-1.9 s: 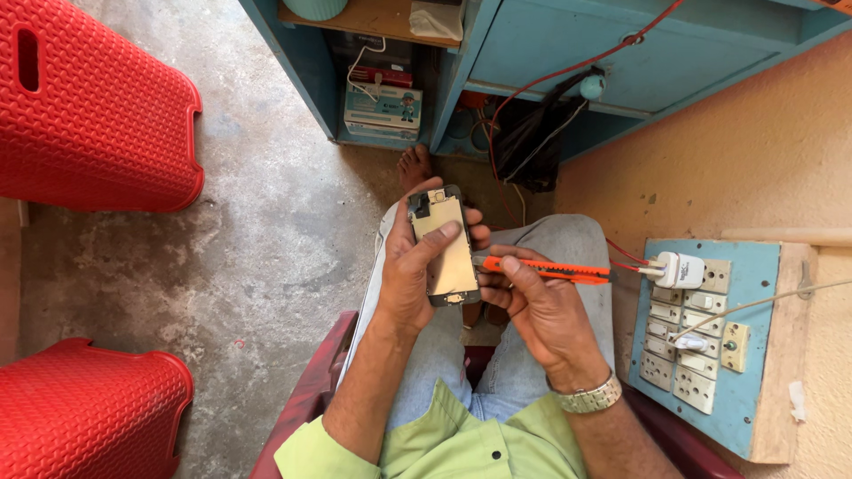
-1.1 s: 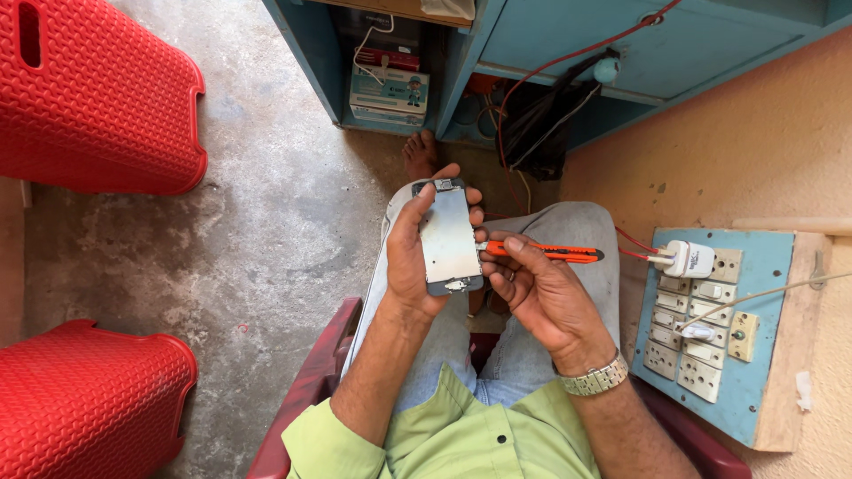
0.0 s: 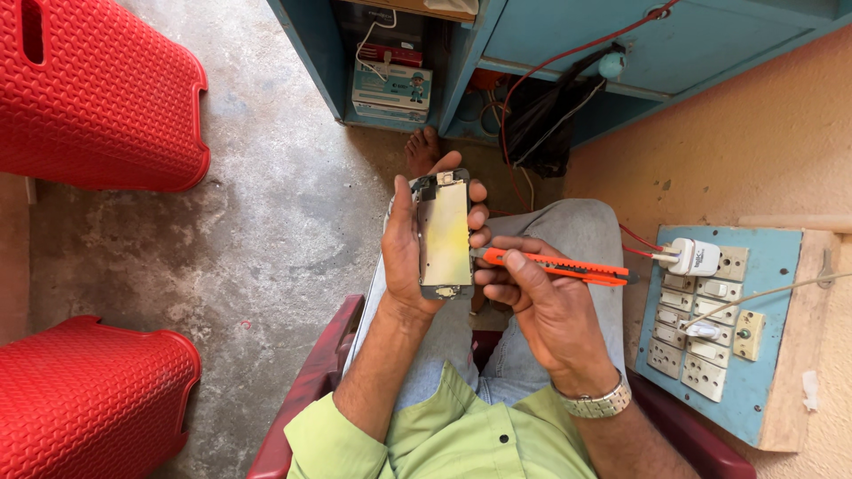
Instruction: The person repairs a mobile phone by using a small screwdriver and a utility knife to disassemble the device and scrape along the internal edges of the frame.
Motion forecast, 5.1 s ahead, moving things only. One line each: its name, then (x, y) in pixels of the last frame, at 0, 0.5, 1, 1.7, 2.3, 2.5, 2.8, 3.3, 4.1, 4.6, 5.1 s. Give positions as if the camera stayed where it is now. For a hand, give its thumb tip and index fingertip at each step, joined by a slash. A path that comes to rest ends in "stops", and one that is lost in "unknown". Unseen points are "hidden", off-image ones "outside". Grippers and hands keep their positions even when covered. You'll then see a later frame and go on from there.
phone screen assembly with metal back plate: (443, 234) (431, 243) (430, 239) (432, 225) (430, 224) (431, 225) (430, 223) (431, 222) (420, 222) (421, 222) (414, 223)
orange utility knife: (551, 267) (549, 282) (551, 287) (544, 310) (541, 299) (540, 290) (538, 286) (545, 290) (531, 284) (541, 288) (533, 293)
left hand: (394, 179)/(455, 155) (381, 207)/(437, 145) (379, 198)/(431, 143) (378, 177)/(409, 147) (372, 182)/(403, 150) (372, 181)/(406, 150) (374, 179)/(416, 151) (378, 178)/(421, 152) (360, 184)/(407, 145) (358, 182)/(405, 143) (346, 192)/(391, 148)
right hand: (518, 257)/(499, 243) (499, 272)/(480, 255) (506, 274)/(490, 255) (494, 283)/(497, 256) (508, 276)/(501, 250) (512, 272)/(500, 250) (511, 273)/(498, 253) (513, 275)/(500, 252) (507, 275)/(493, 254) (512, 275)/(499, 251) (501, 276)/(493, 249)

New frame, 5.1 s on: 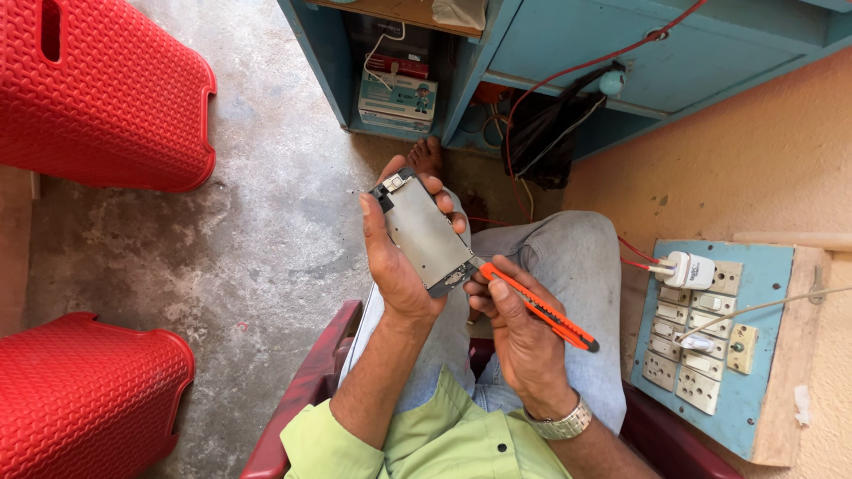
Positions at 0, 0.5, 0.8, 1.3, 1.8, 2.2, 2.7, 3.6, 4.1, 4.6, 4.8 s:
phone screen assembly with metal back plate: (422, 232) (421, 231) (427, 238) (428, 239) (436, 237) (442, 239) (445, 242) (445, 239) (450, 242) stops
orange utility knife: (535, 305) (540, 314) (557, 303) (557, 308) (555, 302) (551, 272) (543, 270) (562, 293) (543, 274) stops
left hand: (358, 198)/(403, 157) (357, 194)/(409, 158) (356, 192)/(424, 161) (356, 197)/(429, 163) (369, 198)/(437, 162) (387, 190)/(452, 164) (393, 185)/(461, 167) (393, 183)/(455, 162) (399, 182)/(471, 169) (401, 183)/(476, 170) (404, 184)/(478, 171)
right hand: (504, 286)/(496, 260) (503, 294)/(501, 264) (502, 290)/(495, 264) (500, 291)/(495, 263) (500, 284)/(499, 257) (516, 268)/(501, 253) (515, 266)/(496, 258) (510, 280)/(502, 260) stops

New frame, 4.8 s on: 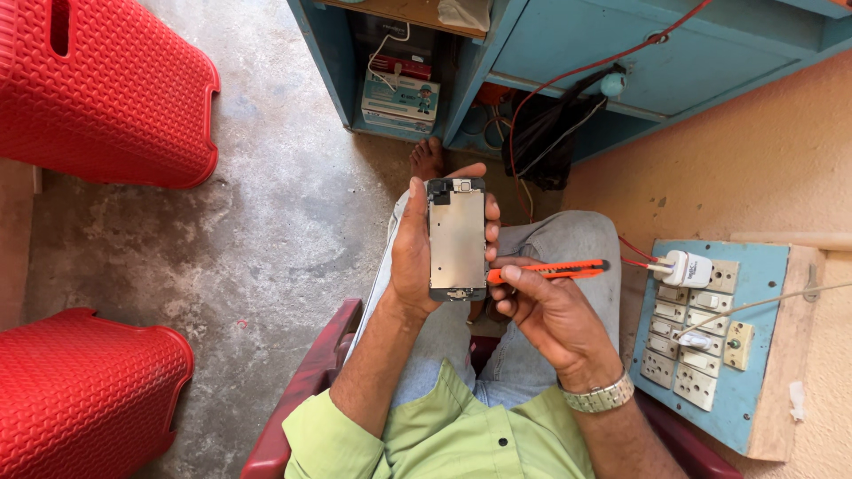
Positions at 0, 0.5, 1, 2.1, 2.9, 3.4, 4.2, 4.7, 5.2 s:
phone screen assembly with metal back plate: (457, 238) (455, 239) (454, 236) (472, 251) (474, 258) (476, 260) (481, 263) stops
orange utility knife: (549, 271) (544, 270) (545, 266) (547, 227) (522, 260) (523, 257) (530, 269) (527, 271) (521, 282)
left hand: (409, 179)/(481, 167) (409, 178)/(480, 165) (404, 178)/(475, 164) (441, 187)/(501, 198) (460, 210)/(499, 217) (463, 214)/(505, 222) (481, 235)/(506, 195) (493, 246)/(500, 192) (492, 246)/(500, 190)
right hand: (512, 271)/(497, 267) (516, 272)/(499, 264) (517, 266)/(503, 259) (502, 221)/(503, 192) (494, 217)/(496, 192) (497, 216)/(504, 196) (500, 227)/(512, 205) stops

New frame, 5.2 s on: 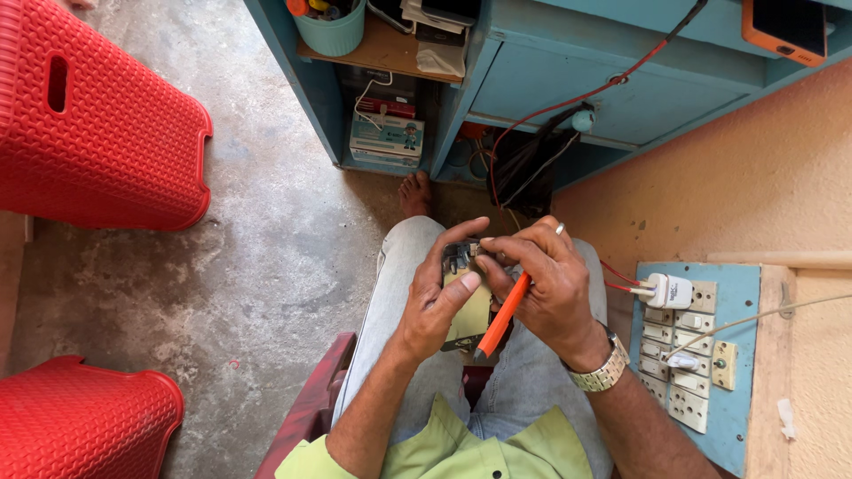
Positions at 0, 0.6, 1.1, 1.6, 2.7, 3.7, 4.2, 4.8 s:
phone screen assembly with metal back plate: (466, 298) (468, 297) (468, 295) (469, 298) (468, 300) (476, 296) (479, 299) (492, 301)
orange utility knife: (505, 314) (505, 301) (494, 303) (498, 303) (501, 309) (498, 312) (505, 324) (626, 241)
left hand: (474, 280)/(481, 225) (477, 284)/(482, 227) (475, 293)/(485, 230) (475, 289)/(486, 230) (464, 269)/(466, 218) (475, 258)/(474, 235) (480, 258)/(479, 234) (496, 287)/(495, 263)
right hand: (481, 262)/(492, 243) (483, 264)/(492, 240) (483, 269)/(494, 246) (482, 264)/(493, 247) (482, 261)/(490, 236) (486, 258)/(488, 234) (489, 256)/(493, 237) (591, 221)/(558, 236)

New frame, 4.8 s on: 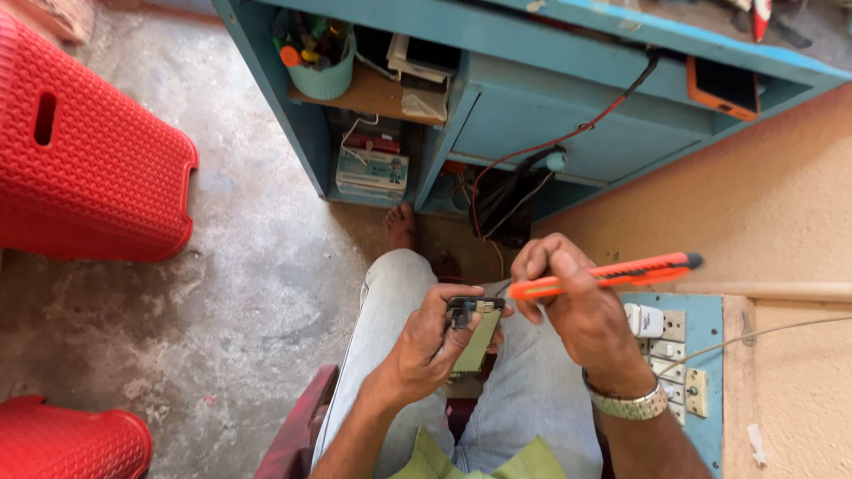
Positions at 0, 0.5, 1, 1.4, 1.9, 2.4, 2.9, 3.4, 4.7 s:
orange utility knife: (599, 277) (584, 295) (580, 288) (562, 271) (596, 272) (581, 285) (574, 292) stops
left hand: (478, 320)/(477, 296) (477, 331)/(475, 308) (473, 337)/(475, 309) (481, 342)/(478, 311) (475, 322)/(473, 302) (466, 318)/(465, 303) (469, 321)/(468, 305) (469, 319)/(466, 303) (476, 344)/(477, 318)
right hand: (566, 257)/(536, 271) (523, 309)/(517, 293) (518, 310)/(510, 298) (519, 294)/(507, 294) (555, 275)/(532, 263) (586, 281)/(545, 262) (575, 292)/(541, 272) (590, 292)/(545, 279) (541, 303)/(527, 299)

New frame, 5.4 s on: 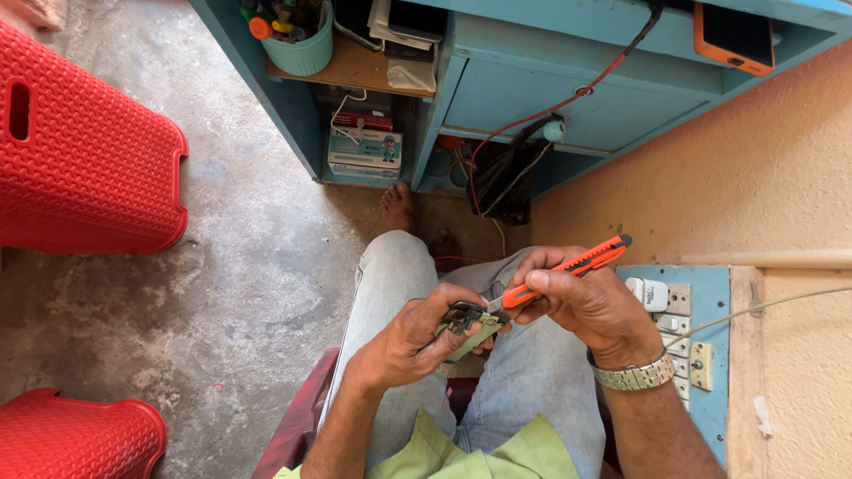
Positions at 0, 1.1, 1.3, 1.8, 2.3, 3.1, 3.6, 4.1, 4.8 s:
orange utility knife: (562, 273) (549, 271) (547, 270) (600, 245) (531, 326) (533, 297) (516, 311) (530, 326) (526, 336)
left hand: (474, 329)/(478, 305) (479, 323)/(478, 304) (479, 322)/(478, 303) (465, 292)/(469, 281) (467, 288)/(475, 275) (455, 301)/(461, 258) (463, 299)/(463, 262) (470, 305)/(470, 258) (467, 309)/(466, 267)
right hand: (535, 272)/(520, 280) (529, 266)/(518, 277) (531, 265)/(518, 276) (573, 233)/(555, 241) (483, 297)/(488, 267) (484, 285)/(482, 267) (477, 286)/(481, 263) (487, 284)/(492, 265) (480, 293)/(498, 272)

